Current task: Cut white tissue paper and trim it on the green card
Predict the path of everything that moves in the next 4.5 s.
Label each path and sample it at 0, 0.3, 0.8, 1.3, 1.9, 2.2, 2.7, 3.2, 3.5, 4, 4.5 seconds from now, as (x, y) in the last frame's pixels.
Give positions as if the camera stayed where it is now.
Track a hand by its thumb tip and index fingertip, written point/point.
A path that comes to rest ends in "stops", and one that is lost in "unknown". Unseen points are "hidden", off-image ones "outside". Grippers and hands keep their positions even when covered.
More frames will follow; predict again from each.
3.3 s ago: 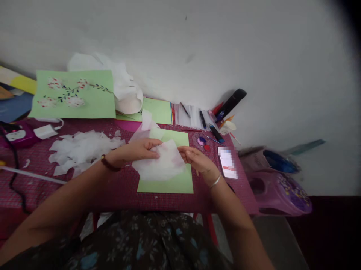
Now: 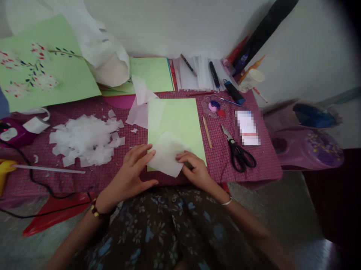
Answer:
white tissue paper sheet: (167, 154) (170, 156) (168, 158) (166, 156) (167, 155) (166, 156) (167, 155) (166, 156) (166, 155) (161, 158) (153, 156)
left hand: (155, 175)/(157, 153) (152, 165)/(159, 163) (157, 166)/(159, 156) (152, 155)/(150, 144) (153, 151)/(151, 141) (152, 151)/(151, 142) (152, 151)/(151, 142) (152, 152)/(152, 143) (153, 153)/(152, 143) (157, 168)/(161, 144) (141, 150)/(140, 151)
right hand: (182, 164)/(178, 164) (184, 168)/(177, 163) (185, 163)/(184, 167) (184, 157)/(187, 162) (185, 155)/(187, 161) (185, 156)/(187, 161) (185, 155)/(187, 160) (185, 155)/(187, 160) (185, 155)/(188, 160) (174, 172)/(175, 173) (170, 161)/(168, 160)

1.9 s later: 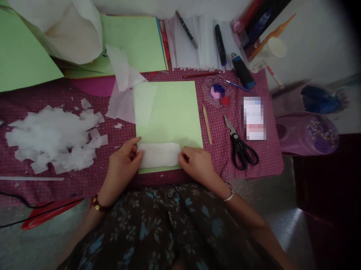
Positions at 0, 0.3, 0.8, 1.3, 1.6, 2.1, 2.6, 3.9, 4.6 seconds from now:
white tissue paper sheet: (160, 154) (159, 155) (160, 154) (159, 155) (159, 155) (152, 163) (140, 165) (159, 147) (159, 146)
left hand: (143, 151)/(141, 139) (142, 151)/(141, 139) (142, 151)/(141, 140) (142, 152)/(141, 141) (143, 153)/(142, 140) (148, 174)/(150, 147) (120, 163)/(119, 166) (140, 147)/(139, 149) (138, 147)/(134, 132)
right hand: (181, 153)/(184, 159) (181, 154)/(183, 159) (181, 153)/(183, 158) (181, 153)/(184, 158) (181, 153)/(184, 159) (168, 179)/(169, 178) (163, 167)/(160, 166) (177, 143)/(181, 148) (179, 144)/(180, 139)

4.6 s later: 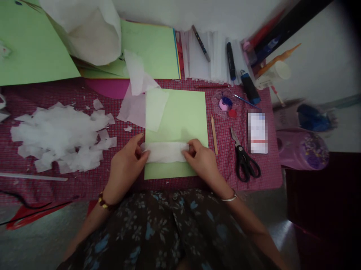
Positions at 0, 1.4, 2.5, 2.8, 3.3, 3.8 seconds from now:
left hand: (146, 151)/(143, 136) (141, 149)/(144, 141) (144, 153)/(146, 142) (144, 152)/(146, 142) (144, 152)/(146, 142) (143, 154)/(147, 154)
right hand: (186, 151)/(187, 146) (183, 149)/(185, 151) (192, 150)/(194, 144) (192, 146)/(190, 142) (185, 148)/(184, 142) (181, 149)/(178, 138)

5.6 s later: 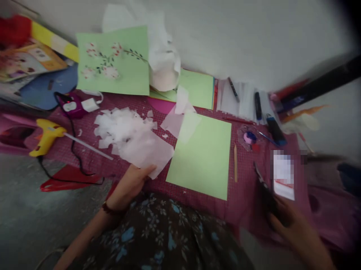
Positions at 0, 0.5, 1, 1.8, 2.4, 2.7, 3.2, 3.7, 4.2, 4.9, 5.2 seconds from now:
white tissue paper sheet: (149, 153) (149, 147) (181, 133) (194, 142) (202, 154) stops
black scissors: hidden (252, 194) (229, 124) (231, 117) stops
blue and black utility knife: (276, 130) (276, 130) (276, 130) (277, 121) (253, 136) (194, 162) (196, 177) (192, 182) (189, 179) (188, 183) (192, 184)
left hand: (158, 163)/(155, 152) (155, 149)/(155, 143) (191, 152)/(189, 144) (195, 156)/(190, 155) (200, 184)/(201, 182) (197, 159)/(197, 151) (195, 166)/(196, 156) (193, 180)/(199, 171) (186, 171)/(193, 164) (194, 194)/(199, 182) (202, 203)/(210, 195)

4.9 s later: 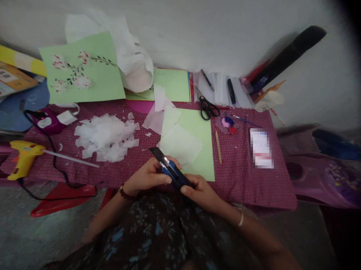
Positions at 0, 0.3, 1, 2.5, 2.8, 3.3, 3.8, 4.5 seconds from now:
white tissue paper sheet: (180, 146) (180, 146) (180, 144) (189, 157) (189, 157) (189, 158) (182, 163) (180, 162)
blue and black utility knife: (173, 173) (179, 172) (225, 176) (226, 177) (219, 182) (216, 176) (211, 178) (205, 178)
left hand: (173, 179)/(179, 168) (184, 186)/(192, 178) (179, 168)/(185, 169) (176, 161)/(174, 164) (177, 159)/(175, 162) (170, 161)/(171, 156) (164, 170)/(165, 164) (162, 172)/(172, 162)
right hand: (180, 188)/(186, 192) (181, 184)/(177, 191) (214, 179)/(216, 177) (217, 184)/(217, 179) (214, 199)/(209, 182) (209, 187)/(205, 169) (206, 191)/(202, 174) (202, 192)/(199, 176)

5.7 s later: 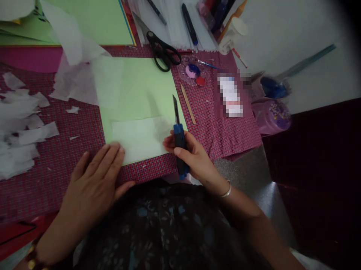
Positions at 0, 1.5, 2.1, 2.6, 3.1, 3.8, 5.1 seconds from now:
white tissue paper sheet: (141, 140) (158, 132) (158, 130) (163, 153) (156, 151) (159, 150) (150, 153)
blue and black utility knife: (180, 143) (193, 141) (192, 144) (191, 145) (192, 144) (197, 151) (192, 149)
left hand: (133, 178)/(127, 148) (167, 146)/(160, 149) (167, 144)/(158, 151) (185, 159)/(184, 136) (173, 141)/(178, 126) (172, 142)/(177, 125) (171, 138)/(179, 125)
right hand: (172, 148)/(172, 136) (201, 146)/(197, 137) (199, 147)/(193, 136) (201, 146)/(193, 137) (201, 146)/(193, 137) (206, 156)/(199, 143) (199, 153)/(192, 142)

